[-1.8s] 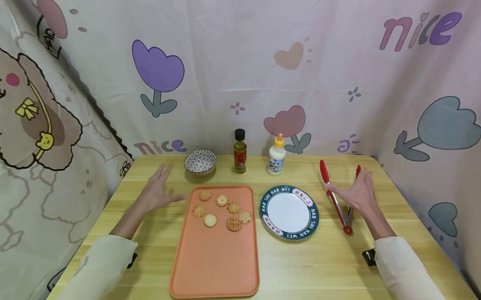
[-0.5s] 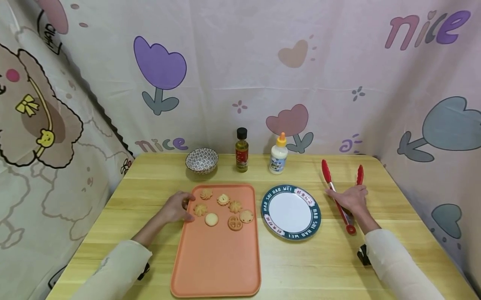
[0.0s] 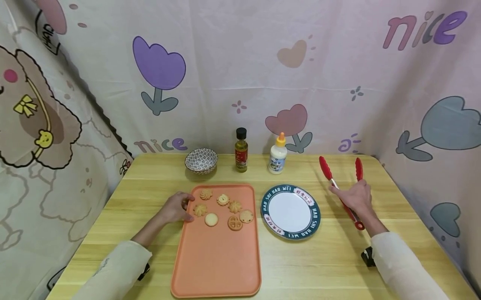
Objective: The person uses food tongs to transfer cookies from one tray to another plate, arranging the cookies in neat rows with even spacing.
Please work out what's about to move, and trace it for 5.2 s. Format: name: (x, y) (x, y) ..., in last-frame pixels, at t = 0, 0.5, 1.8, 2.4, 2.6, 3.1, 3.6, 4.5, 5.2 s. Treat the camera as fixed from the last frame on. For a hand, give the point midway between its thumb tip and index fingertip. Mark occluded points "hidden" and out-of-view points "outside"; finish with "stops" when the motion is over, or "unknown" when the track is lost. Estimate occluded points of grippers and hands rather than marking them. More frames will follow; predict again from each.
red-tipped metal tongs: (348, 191) (342, 186) (288, 193) (273, 203) (270, 205) (271, 206) (271, 205) (312, 200) (322, 207)
golden swirl cookie: (234, 207) (234, 207) (234, 207) (234, 207) (234, 207) (235, 205) (235, 204) (271, 193) (283, 197)
right hand: (343, 187) (333, 181) (276, 196) (262, 206) (259, 209) (257, 211) (259, 209) (297, 201) (309, 208)

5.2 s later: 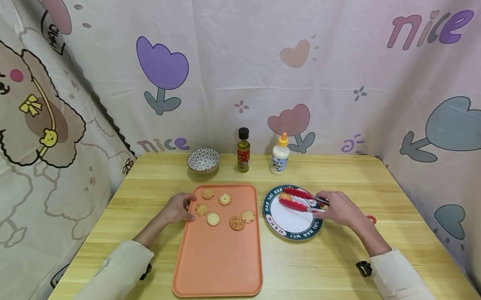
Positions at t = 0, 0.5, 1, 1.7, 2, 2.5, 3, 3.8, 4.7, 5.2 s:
red-tipped metal tongs: (325, 208) (317, 203) (298, 207) (286, 207) (284, 206) (285, 205) (308, 195) (341, 200) (336, 202) (303, 205)
round tan dotted cookie: (248, 217) (248, 217) (248, 217) (248, 217) (247, 215) (247, 213) (266, 197) (295, 194) (298, 198) (298, 198)
right hand: (311, 209) (303, 204) (283, 210) (273, 215) (271, 215) (272, 212) (294, 200) (326, 203) (320, 204) (289, 207)

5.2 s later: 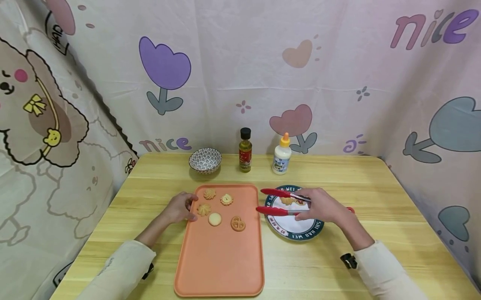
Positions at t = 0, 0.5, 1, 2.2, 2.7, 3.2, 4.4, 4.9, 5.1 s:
red-tipped metal tongs: (304, 206) (286, 217) (277, 218) (302, 208) (322, 212) (323, 214) (266, 198) (262, 199) (262, 199)
brown pretzel-shaped cookie: (238, 223) (238, 223) (237, 222) (259, 206) (278, 207) (281, 210) stops
right hand: (291, 208) (270, 221) (262, 225) (287, 211) (307, 214) (308, 216) (253, 201) (247, 202) (247, 202)

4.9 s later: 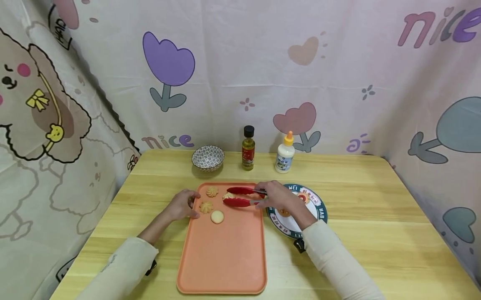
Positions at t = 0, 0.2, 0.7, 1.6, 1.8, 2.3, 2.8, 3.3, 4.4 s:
red-tipped metal tongs: (265, 197) (265, 197) (275, 195) (327, 207) (339, 212) (345, 218) (343, 215) (313, 205) (258, 212)
pale ring swirl cookie: (228, 197) (229, 196) (237, 193) (281, 199) (292, 203) (298, 209) stops
right hand: (250, 200) (250, 201) (261, 199) (311, 209) (321, 214) (329, 222) (326, 218) (297, 206) (244, 216)

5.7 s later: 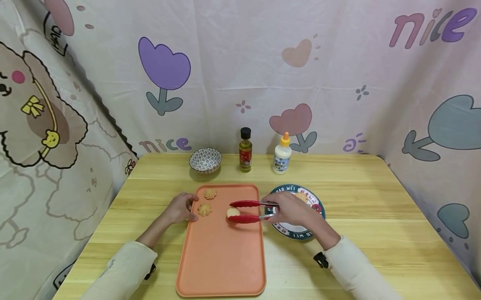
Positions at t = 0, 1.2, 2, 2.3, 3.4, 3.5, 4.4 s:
red-tipped metal tongs: (272, 210) (349, 214) (360, 220) (359, 218) (277, 201) (270, 201) (243, 206)
plain pale round cookie: (233, 213) (300, 206) (310, 209) stops
right hand: (259, 216) (331, 217) (341, 222) (340, 220) (263, 204) (256, 204) (229, 210)

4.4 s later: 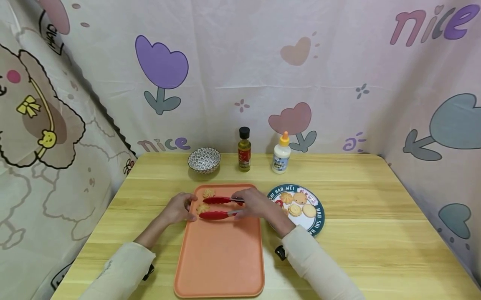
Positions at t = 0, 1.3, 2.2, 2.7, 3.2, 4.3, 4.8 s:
red-tipped metal tongs: (241, 206) (257, 205) (312, 213) (335, 222) (341, 230) (298, 209) (266, 199)
golden flower-shaped cookie: (203, 209) (218, 208) (266, 209) (285, 217) (290, 222) stops
right hand: (227, 211) (244, 210) (296, 216) (317, 225) (323, 232) (283, 212) (252, 202)

